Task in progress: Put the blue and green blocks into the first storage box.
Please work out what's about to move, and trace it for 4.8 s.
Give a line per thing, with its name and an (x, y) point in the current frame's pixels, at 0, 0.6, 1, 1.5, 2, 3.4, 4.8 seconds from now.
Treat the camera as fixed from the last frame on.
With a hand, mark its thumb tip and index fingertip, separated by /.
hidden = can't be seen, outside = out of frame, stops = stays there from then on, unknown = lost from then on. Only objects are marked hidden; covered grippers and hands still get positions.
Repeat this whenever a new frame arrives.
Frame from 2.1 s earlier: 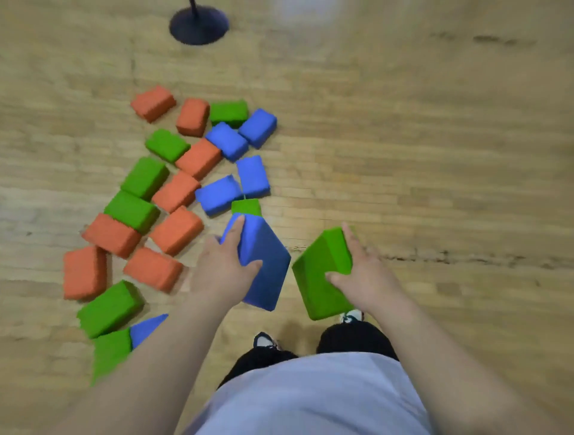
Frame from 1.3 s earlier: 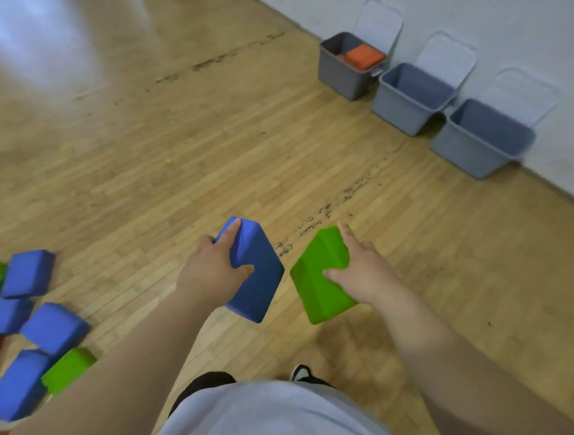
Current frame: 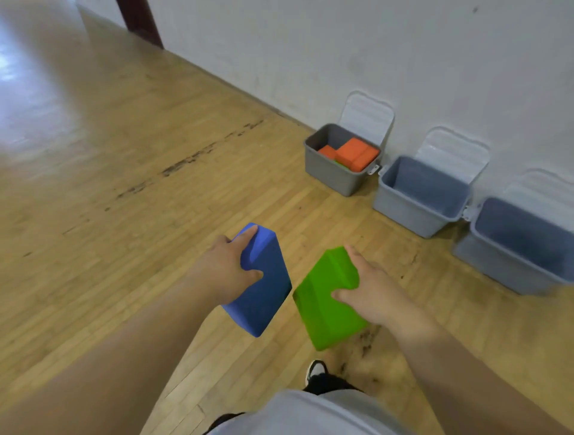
blue foam block: (260, 280) (265, 153) (273, 105) (307, 79) (311, 58) (329, 125) (341, 117)
green foam block: (329, 298) (314, 163) (310, 126) (341, 89) (338, 78) (338, 138) (338, 138)
left hand: (258, 267)/(253, 224) (264, 145)/(260, 120) (274, 102)/(277, 82) (305, 75)/(302, 61) (310, 56)/(310, 45) (330, 122)/(339, 121) (352, 93)/(364, 86)
right hand: (331, 290)/(347, 239) (316, 163)/(329, 131) (315, 130)/(331, 107) (342, 91)/(350, 73) (339, 80)/(349, 69) (344, 141)/(354, 135) (355, 99)/(376, 102)

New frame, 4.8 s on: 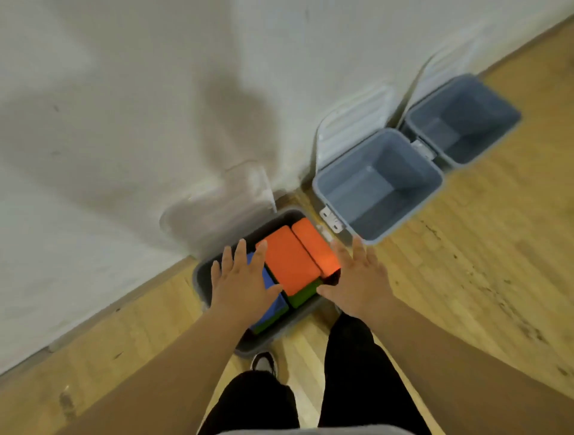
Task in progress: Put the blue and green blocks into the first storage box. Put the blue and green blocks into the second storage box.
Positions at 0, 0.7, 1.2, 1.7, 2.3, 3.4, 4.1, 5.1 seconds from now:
left hand: (283, 281)/(262, 236) outside outside outside outside unknown
right hand: (315, 285)/(337, 236) outside outside outside outside unknown

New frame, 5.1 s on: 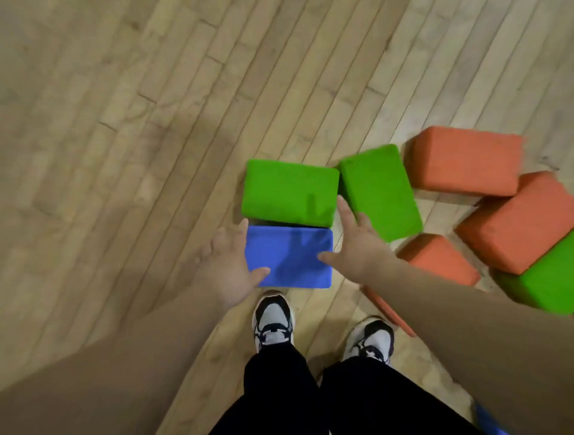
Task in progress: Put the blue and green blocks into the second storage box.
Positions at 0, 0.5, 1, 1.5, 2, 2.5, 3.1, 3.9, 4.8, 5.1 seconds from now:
blue foam block: (289, 257) (300, 258) (297, 272) outside hidden hidden hidden hidden hidden hidden
green foam block: (291, 193) (289, 190) (317, 197) hidden hidden hidden hidden hidden hidden hidden
left hand: (271, 266)/(240, 217) (275, 272)/(259, 243) (280, 276)/(253, 238) outside/(536, 391) unknown
right hand: (318, 256)/(343, 196) (300, 209)/(344, 170) (326, 210)/(371, 163) unknown

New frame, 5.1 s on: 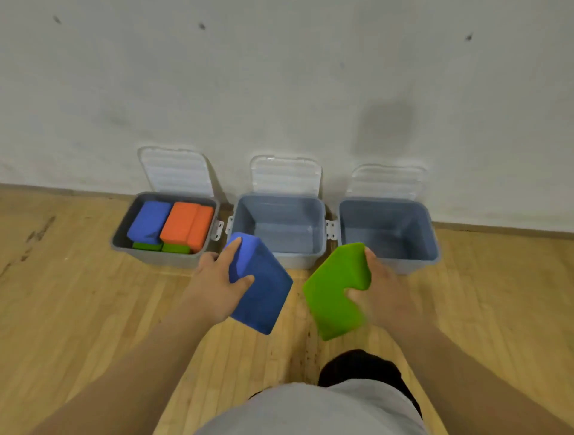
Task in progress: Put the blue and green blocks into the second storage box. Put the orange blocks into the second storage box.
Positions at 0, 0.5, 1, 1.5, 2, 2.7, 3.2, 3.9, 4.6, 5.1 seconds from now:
blue foam block: (259, 283) (248, 204) (251, 205) (272, 225) (283, 237) (287, 242) (287, 242) hidden hidden hidden
green foam block: (337, 291) (296, 187) (288, 193) (301, 227) (302, 228) (304, 223) (304, 223) (304, 223) hidden hidden
left hand: (249, 273)/(235, 235) (241, 198)/(226, 180) (248, 200)/(244, 188) (269, 219)/(271, 211) (284, 228)/(287, 222) (289, 241)/(285, 231) (273, 199)/(270, 184) (281, 230)/(310, 213) outside outside
right hand: (347, 289)/(368, 247) (302, 191)/(314, 174) (293, 202)/(302, 195) (298, 219)/(308, 214) (308, 232)/(307, 223) (302, 234)/(306, 224) (296, 208)/(310, 200) (275, 296)/(309, 321) outside outside

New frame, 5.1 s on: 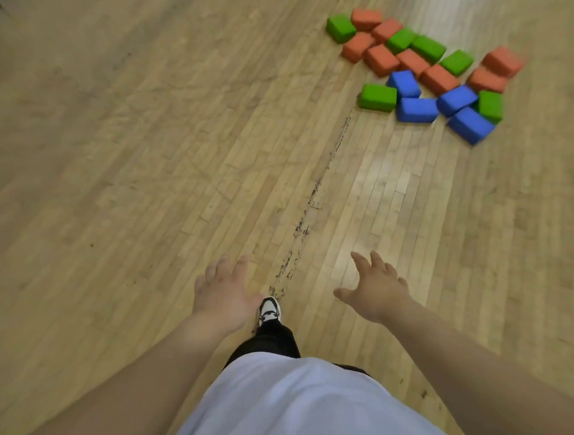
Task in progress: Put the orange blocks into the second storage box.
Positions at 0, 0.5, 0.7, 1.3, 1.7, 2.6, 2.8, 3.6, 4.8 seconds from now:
orange foam block: (358, 47) (358, 47) (358, 47) (358, 47) (358, 47) (358, 47) (358, 47) (359, 45) (447, 4)
orange foam block: (381, 60) (381, 60) (381, 60) (381, 60) (381, 60) (381, 60) (381, 60) (378, 59) (428, 17)
left hand: (264, 287)/(242, 251) (285, 183)/(271, 153) (309, 147)/(294, 121) (338, 55)/(322, 39) outside outside outside (364, 40)/(371, 40) (445, 2)/(466, 7)
right hand: (335, 286)/(356, 248) (346, 192)/(370, 168) (366, 157)/(386, 135) (386, 59)/(400, 41) outside outside outside (374, 50)/(384, 46) (451, 0)/(475, 9)

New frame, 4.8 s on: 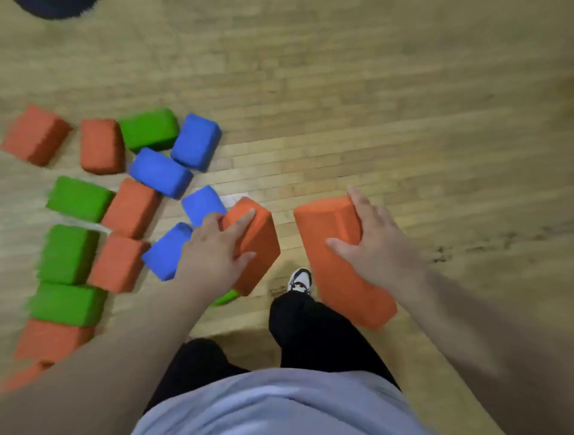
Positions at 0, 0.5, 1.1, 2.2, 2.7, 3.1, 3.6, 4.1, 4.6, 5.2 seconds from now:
orange foam block: (252, 246) (539, 251) outside outside outside outside outside outside outside outside
orange foam block: (343, 261) outside outside outside outside outside outside outside outside outside
left hand: (256, 252)/(249, 208) (565, 254)/outside outside outside outside outside outside outside outside outside
right hand: (330, 235)/(356, 181) outside outside outside outside outside outside outside outside outside

